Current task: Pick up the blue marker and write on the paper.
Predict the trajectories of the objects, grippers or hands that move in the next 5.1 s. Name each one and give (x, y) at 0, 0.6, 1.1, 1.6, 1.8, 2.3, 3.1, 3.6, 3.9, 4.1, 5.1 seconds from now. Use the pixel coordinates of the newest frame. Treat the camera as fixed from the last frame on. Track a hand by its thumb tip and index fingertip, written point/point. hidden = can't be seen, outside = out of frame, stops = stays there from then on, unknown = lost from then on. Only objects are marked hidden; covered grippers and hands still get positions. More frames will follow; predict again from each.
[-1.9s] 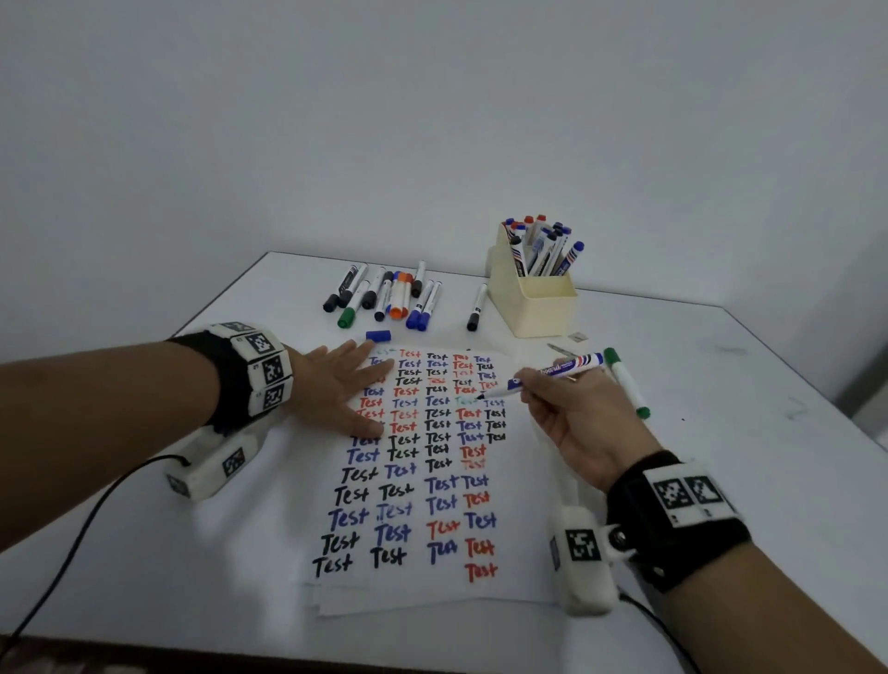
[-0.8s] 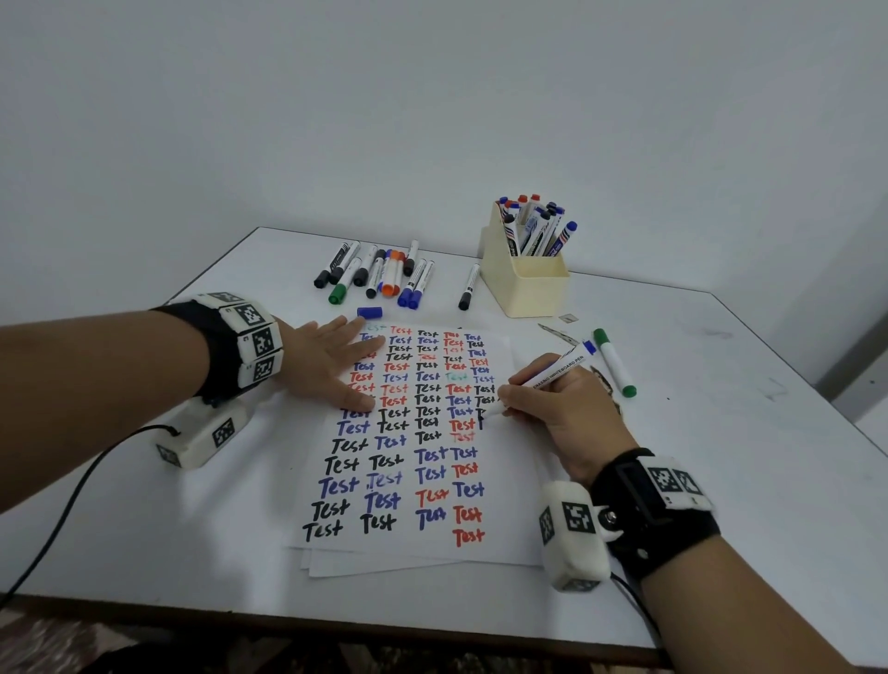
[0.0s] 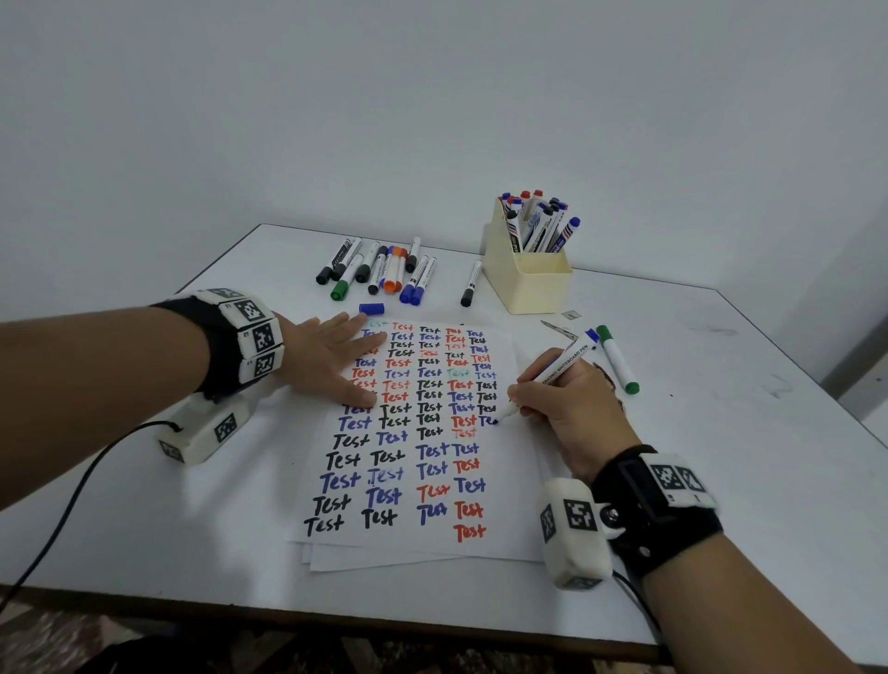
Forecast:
blue marker: (548, 374) (554, 371) (564, 357) (521, 281) (509, 327) (497, 327) (474, 326) (469, 325) (466, 320) (465, 320) (504, 280)
blue marker cap: (372, 308) (372, 308) (372, 308) (372, 308) (372, 308) (372, 308) (402, 314) (419, 318) (415, 310) (415, 311) (460, 288)
left hand: (383, 403)/(384, 336) (383, 403)/(384, 336) (386, 404)/(384, 335) (376, 407)/(383, 335) (377, 407)/(385, 335) (385, 357)/(377, 333) (400, 314)/(404, 311) (414, 318)/(419, 319) (395, 305)/(412, 309) (398, 306)/(411, 312) (390, 395)/(376, 319)
right hand: (512, 392)/(519, 388) (517, 388)/(526, 384) (528, 369)/(539, 363) (487, 279)/(494, 275) (482, 316)/(485, 314) (485, 313)/(474, 318) (485, 319)/(473, 315) (480, 319)/(469, 315) (477, 314)/(464, 309) (474, 315)/(461, 309) (512, 272)/(518, 265)

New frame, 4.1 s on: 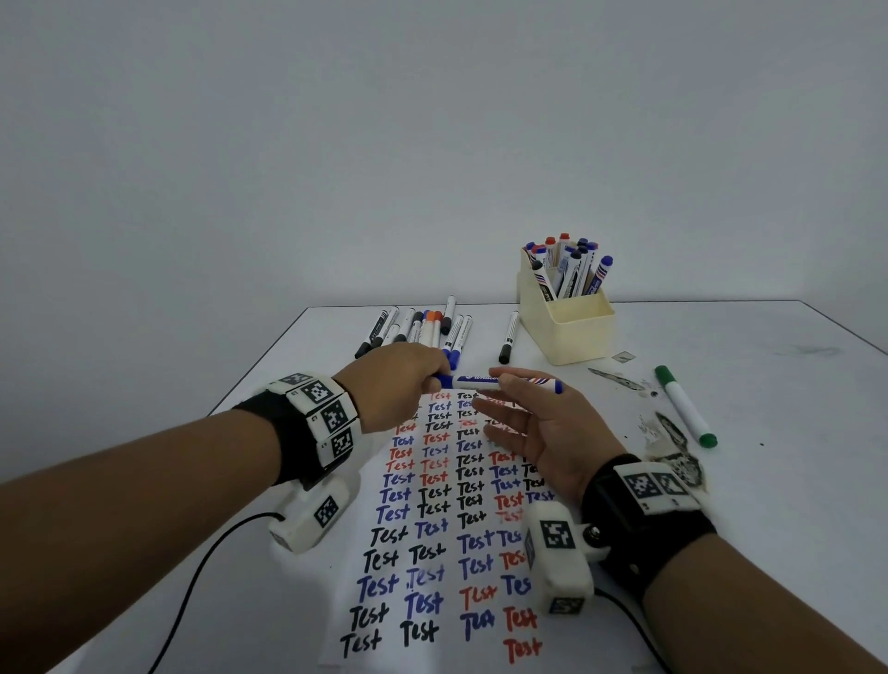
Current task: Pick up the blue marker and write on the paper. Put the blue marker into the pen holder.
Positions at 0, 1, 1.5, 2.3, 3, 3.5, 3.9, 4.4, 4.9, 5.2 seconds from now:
blue marker: (499, 384) (533, 338) (565, 226) (554, 241) (559, 255) (541, 246) (547, 272) (574, 411) (573, 485) (540, 364)
blue marker cap: (445, 381) (486, 354) (547, 265) hidden hidden hidden hidden (529, 394) (514, 480) (500, 361)
left hand: (427, 379)/(442, 383) (427, 475)/(411, 391) stops
right hand: (504, 381)/(490, 375) (538, 330)/(543, 322) (577, 215)/(577, 177) (556, 232)/(551, 206) (554, 265)/(564, 219) (552, 247)/(553, 194) (563, 259)/(540, 227) (561, 274)/(544, 279) (562, 503)/(575, 479) (549, 365)/(542, 366)

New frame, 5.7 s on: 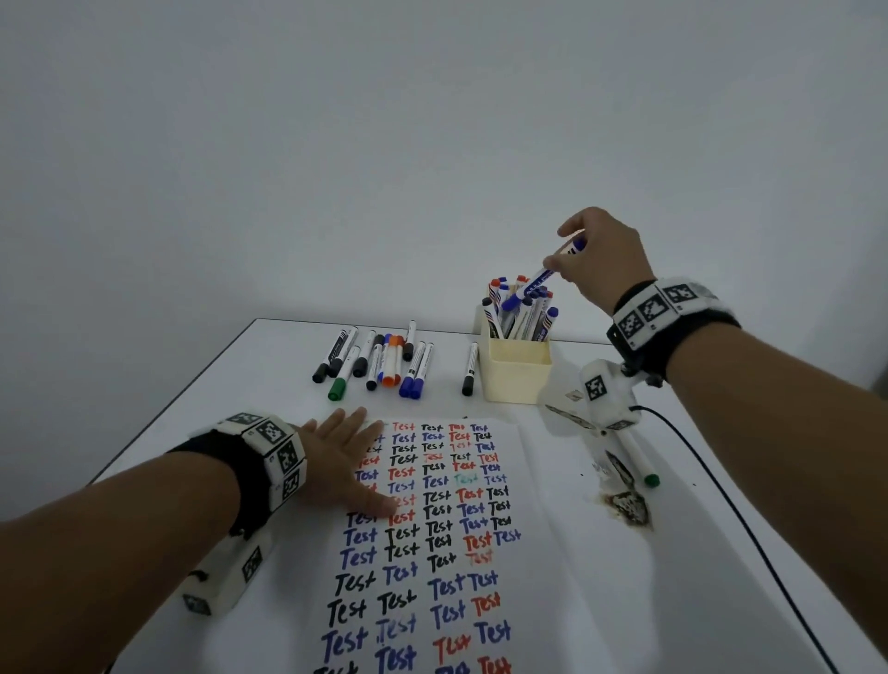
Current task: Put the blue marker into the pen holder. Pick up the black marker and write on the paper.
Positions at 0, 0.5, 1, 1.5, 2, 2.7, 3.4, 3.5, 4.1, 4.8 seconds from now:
blue marker: (545, 274) (510, 297) (504, 302) (509, 290) (505, 321) stops
right hand: (545, 260)/(561, 237) (508, 268)/(510, 260) (499, 275)/(488, 261) (495, 283)/(502, 261) (494, 293)/(495, 281) (478, 375)/(465, 360) (457, 391)/(456, 368) (454, 392)/(455, 369) (456, 414)/(466, 414) (457, 375)/(470, 390)

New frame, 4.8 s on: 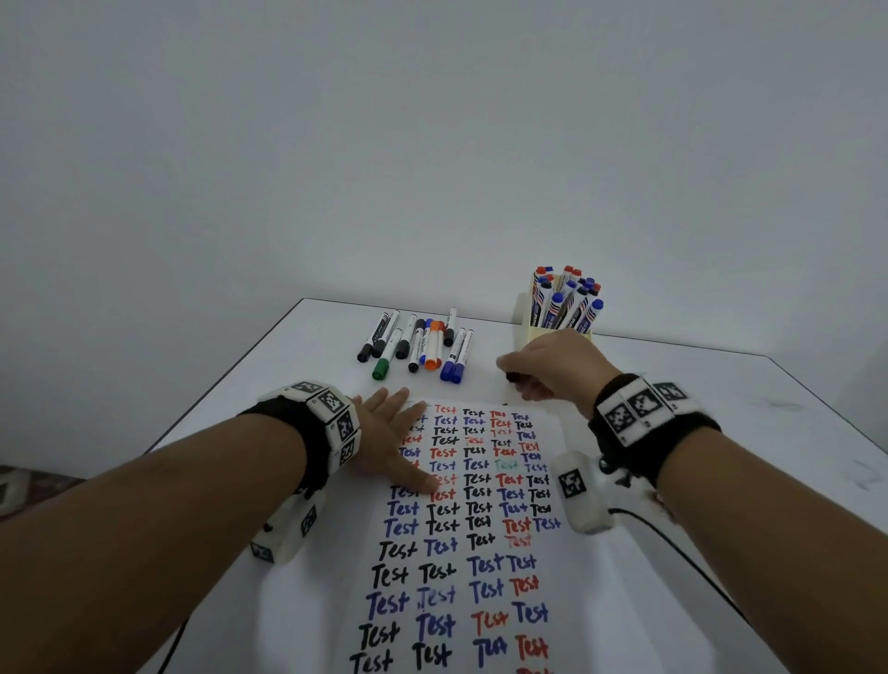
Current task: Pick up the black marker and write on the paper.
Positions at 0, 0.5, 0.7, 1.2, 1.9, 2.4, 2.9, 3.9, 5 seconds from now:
black marker: (516, 372) (551, 388) (577, 395) (551, 409) (556, 405) (568, 402) (565, 404) (595, 449) (607, 492)
black marker cap: (512, 377) (531, 426) (540, 426) (507, 412) (429, 392) (382, 380) (361, 385) (354, 398) (354, 398)
left hand: (433, 490)/(419, 402) (436, 492)/(420, 403) (436, 493)/(420, 403) (471, 457)/(443, 390) (531, 413)/(516, 418) (380, 386)/(387, 377) (364, 393)/(359, 365) (436, 518)/(437, 427) (437, 520)/(438, 430)
right hand: (503, 362)/(515, 378) (533, 414)/(543, 389) (564, 391)/(548, 394) (562, 400)/(557, 397) (566, 398)/(563, 394) (581, 392)/(578, 391) (577, 394)/(572, 392) (564, 457)/(572, 448) (573, 503)/(589, 501)

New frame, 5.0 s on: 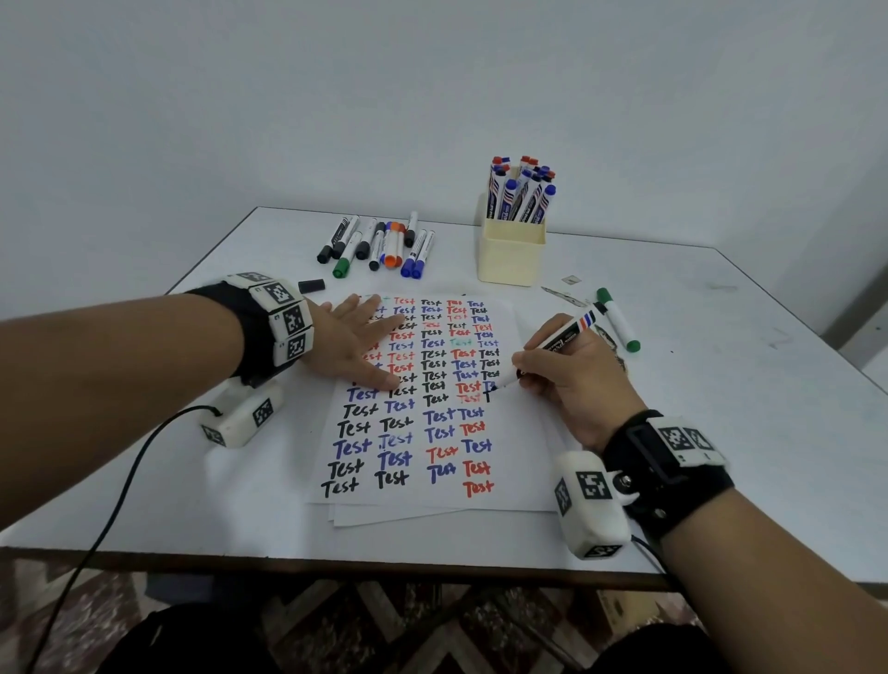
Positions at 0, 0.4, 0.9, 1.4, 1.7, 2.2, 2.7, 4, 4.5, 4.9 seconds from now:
black marker: (545, 349) (544, 351) (551, 348) (554, 345) (564, 288) (504, 292) (490, 296) (483, 278) (469, 288) (497, 282)
black marker cap: (311, 285) (311, 285) (311, 285) (311, 285) (311, 285) (311, 285) hidden (432, 271) (421, 280) (448, 274)
left hand: (398, 386)/(399, 317) (400, 388)/(399, 318) (401, 388)/(400, 318) (401, 387)/(400, 317) (400, 389)/(400, 319) (399, 389)/(403, 318) (362, 299)/(351, 283) (418, 269)/(429, 271) (402, 342)/(388, 270) (383, 362)/(366, 299)
right hand: (517, 362)/(530, 357) (513, 366)/(526, 364) (521, 362)/(534, 359) (521, 363)/(537, 358) (529, 295)/(547, 295) (503, 284)/(498, 281) (483, 295)/(486, 287) (493, 274)/(491, 269) (490, 282)/(497, 271) (517, 272)/(537, 259)

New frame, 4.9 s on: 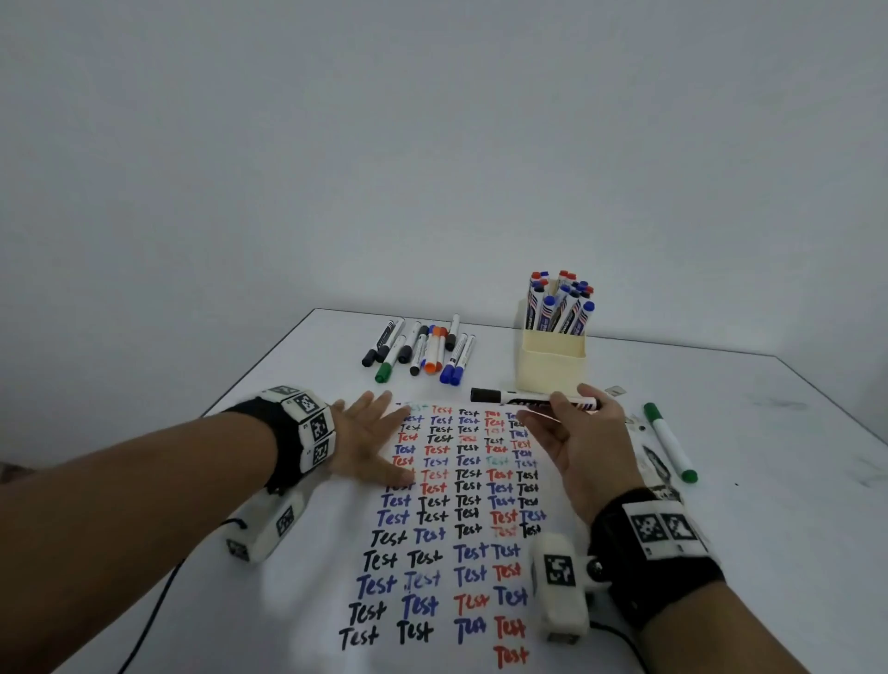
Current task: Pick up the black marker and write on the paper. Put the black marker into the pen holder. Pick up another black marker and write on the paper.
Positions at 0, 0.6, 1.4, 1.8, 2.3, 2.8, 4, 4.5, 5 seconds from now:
black marker: (536, 399) (564, 293) (524, 337) stops
black marker cap: (484, 395) (539, 326) hidden hidden hidden hidden hidden hidden hidden
black marker: (379, 343) (379, 343) (379, 343) (379, 343) (379, 343) (379, 343) (357, 357) (432, 364) (518, 400)
left hand: (416, 481)/(404, 407) (413, 484)/(405, 407) (411, 484)/(406, 409) (423, 458)/(409, 410) (382, 394)/(376, 354) (375, 389)/(368, 349) (342, 365)/(334, 358) (399, 366)/(404, 371) (494, 406)/(473, 418)
right hand: (555, 392)/(576, 377) (574, 278)/(580, 240) (516, 350)/(519, 353) (518, 411)/(512, 410) (507, 415)/(502, 416) (505, 414)/(500, 415) (508, 413)/(502, 411) (509, 398)/(510, 389) (532, 385)/(515, 393)

